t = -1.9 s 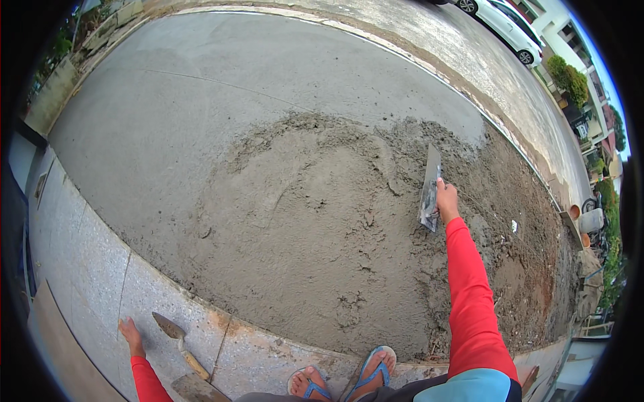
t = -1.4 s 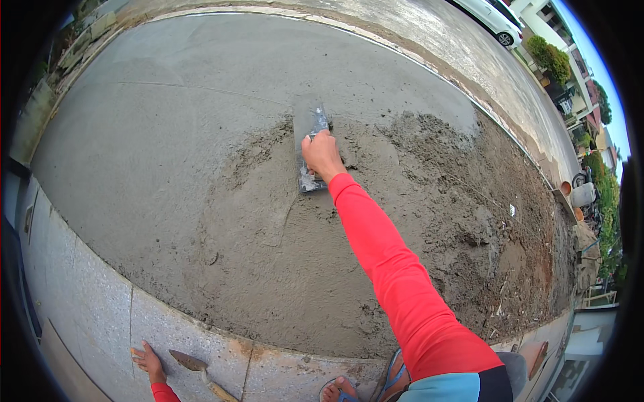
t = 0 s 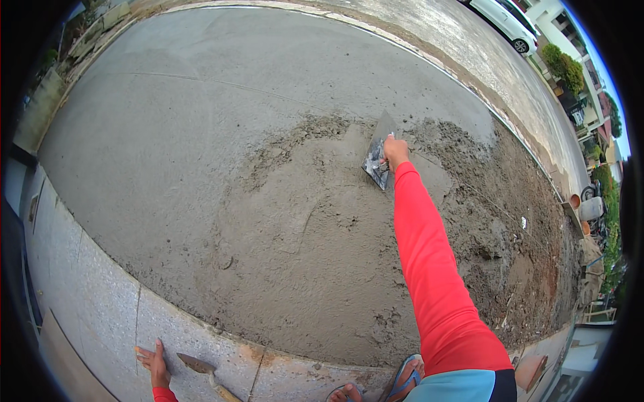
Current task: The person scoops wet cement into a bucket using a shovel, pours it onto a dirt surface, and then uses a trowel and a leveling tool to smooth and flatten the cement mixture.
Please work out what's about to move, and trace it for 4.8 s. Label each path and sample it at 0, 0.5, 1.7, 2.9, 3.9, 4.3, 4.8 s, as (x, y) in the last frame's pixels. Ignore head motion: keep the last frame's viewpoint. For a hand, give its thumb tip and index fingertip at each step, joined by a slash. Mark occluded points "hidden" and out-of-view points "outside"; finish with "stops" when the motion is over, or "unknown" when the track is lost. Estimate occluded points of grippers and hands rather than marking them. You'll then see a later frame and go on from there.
rectangular steel finishing trowel: (380, 151) (298, 143) (410, 146) (375, 151) (343, 138) (353, 140) (330, 163)
right hand: (390, 132)/(385, 146) (290, 131)/(301, 128) (411, 130)/(412, 143) (384, 136)/(383, 148) (346, 124)/(348, 135) (350, 129)/(352, 141) (328, 150)/(334, 162)

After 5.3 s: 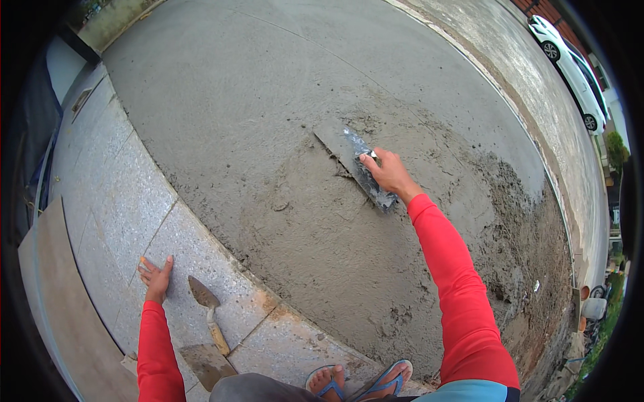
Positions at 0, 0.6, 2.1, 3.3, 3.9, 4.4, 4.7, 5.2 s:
rectangular steel finishing trowel: (356, 164) (348, 151) (291, 263) (438, 252) (391, 299) (505, 322) (523, 303) (486, 307)
right hand: (365, 154)/(377, 152) (350, 145)/(362, 147) (300, 277)/(310, 269) (445, 246)/(449, 253) (389, 308)/(398, 309) (511, 326)/(515, 323) (535, 298)/(531, 303) (498, 299)/(496, 300)

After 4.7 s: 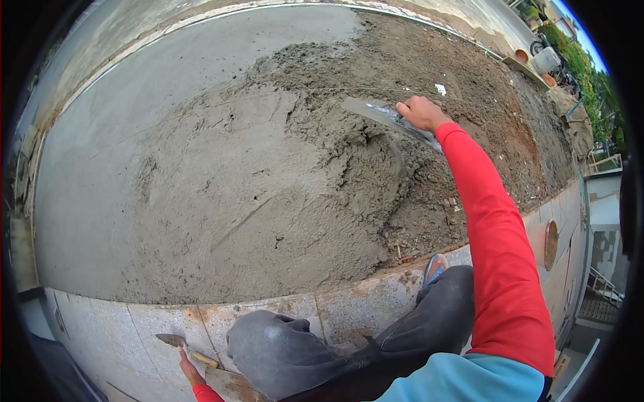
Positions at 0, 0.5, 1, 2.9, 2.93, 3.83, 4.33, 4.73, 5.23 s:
rectangular steel finishing trowel: (396, 122) (373, 160) (393, 218) (427, 210) (432, 205) (427, 212) (418, 231) (421, 244) (421, 236)
pointed trowel with wooden handle: (186, 349) (178, 354) (196, 342) (296, 352) (296, 351) (295, 344) stops
left hand: (178, 346)/(183, 351) (185, 354)/(190, 356) (185, 361)/(195, 364) (291, 354)/(299, 349) (291, 353)/(299, 348) (295, 346)/(293, 345) stops
right hand: (401, 104)/(410, 111) (373, 143)/(380, 144) (394, 203)/(396, 201) (446, 221)/(448, 217) (449, 221)/(451, 214) (431, 234)/(436, 224) (423, 244)/(428, 233) (434, 259)/(438, 248) (435, 254)/(440, 243)

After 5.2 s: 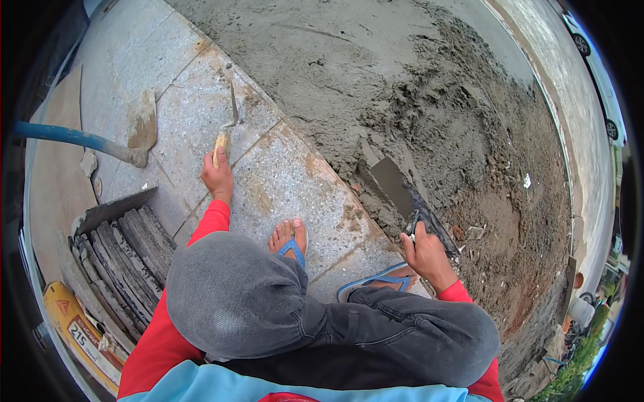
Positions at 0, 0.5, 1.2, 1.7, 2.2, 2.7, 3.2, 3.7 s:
rectangular steel finishing trowel: (413, 204) (409, 226) (416, 200) (405, 166) (402, 206) (431, 218) (452, 192) (460, 187)
right hand: (404, 235)/(417, 235) (403, 249)/(416, 249) (409, 221)/(423, 219) (391, 200)/(406, 199) (393, 222)/(405, 221) (417, 249)/(429, 248) (436, 218)/(447, 220) (437, 185)/(443, 194)

